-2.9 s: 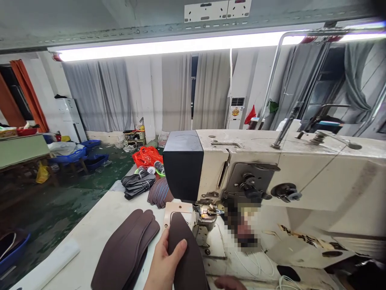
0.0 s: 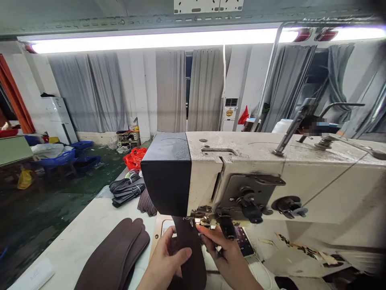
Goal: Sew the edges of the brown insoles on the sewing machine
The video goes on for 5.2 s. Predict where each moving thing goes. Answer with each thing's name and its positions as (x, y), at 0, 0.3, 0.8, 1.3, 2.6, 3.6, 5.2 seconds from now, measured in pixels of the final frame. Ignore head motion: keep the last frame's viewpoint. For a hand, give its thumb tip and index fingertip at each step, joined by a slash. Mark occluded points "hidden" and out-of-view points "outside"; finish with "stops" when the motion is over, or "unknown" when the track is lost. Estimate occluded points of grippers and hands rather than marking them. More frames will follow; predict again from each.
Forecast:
brown insole: (189, 248) (189, 238) (173, 221) (165, 239) (182, 248) (179, 219) (102, 261)
left hand: (194, 246)/(188, 230) (193, 244)/(186, 224) (189, 225)/(184, 221) (184, 222)/(178, 220) (185, 259)/(179, 230) (190, 219)/(184, 216) (184, 259)/(176, 231)

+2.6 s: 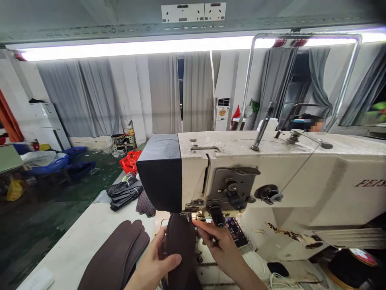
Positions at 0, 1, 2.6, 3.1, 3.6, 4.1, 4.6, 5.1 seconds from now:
brown insole: (180, 243) (177, 217) (102, 262) stops
brown insole: hidden hidden (177, 259) (183, 246) (182, 249) (179, 253) (179, 247) (181, 241)
small thread snips: (213, 241) (213, 242) hidden (212, 249) (214, 244) (215, 240) stops
left hand: (183, 251)/(177, 226) (186, 215)/(181, 212) (182, 251)/(174, 228) (189, 246)/(183, 218) (190, 241)/(184, 216) (181, 276)/(182, 241) (182, 258)/(183, 232) (187, 237)/(184, 222)

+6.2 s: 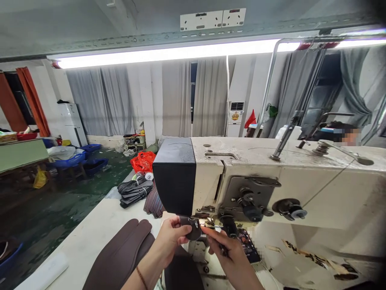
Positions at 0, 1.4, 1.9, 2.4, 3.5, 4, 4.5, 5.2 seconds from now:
brown insole: (186, 226) (193, 261) (185, 248) (188, 234) (176, 215) (117, 252) (112, 255) (112, 255)
brown insole: hidden hidden hidden hidden hidden (184, 275) (190, 261) (189, 257)
small thread snips: (223, 250) (223, 251) (223, 250) (223, 250) outside (213, 273) (232, 276) (223, 256)
right hand: (208, 238)/(200, 227) (207, 237)/(199, 228) (207, 237)/(200, 228) (206, 237)/(199, 228) outside/(195, 263) (198, 271)/(196, 261) (215, 260)/(209, 242) (212, 244)/(200, 228)

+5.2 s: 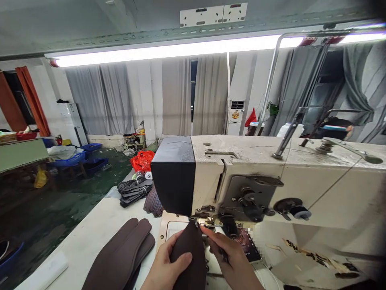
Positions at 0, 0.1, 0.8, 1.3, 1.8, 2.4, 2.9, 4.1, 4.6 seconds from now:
brown insole: (189, 256) (188, 256) (184, 250) (188, 246) (194, 240) (187, 225) (181, 227) (190, 257) (185, 245)
left hand: (192, 252)/(190, 232) (191, 258)/(188, 238) (192, 251)/(190, 236) (195, 238)/(192, 224) (197, 248)/(193, 230) (193, 224)/(184, 219) (187, 219)/(182, 218) unknown

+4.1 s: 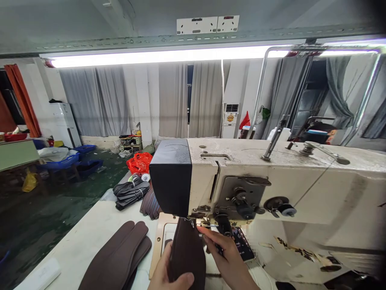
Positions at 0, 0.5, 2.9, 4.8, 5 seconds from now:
brown insole: (187, 256) (182, 245) (107, 256) stops
brown insole: hidden hidden (188, 261) (181, 251) (183, 250)
small thread snips: (218, 249) (218, 250) (226, 276) (220, 250) (219, 250)
right hand: (206, 239)/(196, 228) (205, 237)/(196, 227) (208, 256)/(203, 238) (206, 239)/(196, 229) (206, 239)/(196, 228)

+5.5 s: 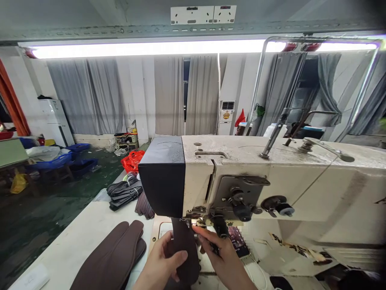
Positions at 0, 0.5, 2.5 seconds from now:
brown insole: (185, 246) (182, 229) (132, 253)
left hand: (191, 250)/(188, 240) (187, 230)/(185, 225) (171, 246)/(167, 243)

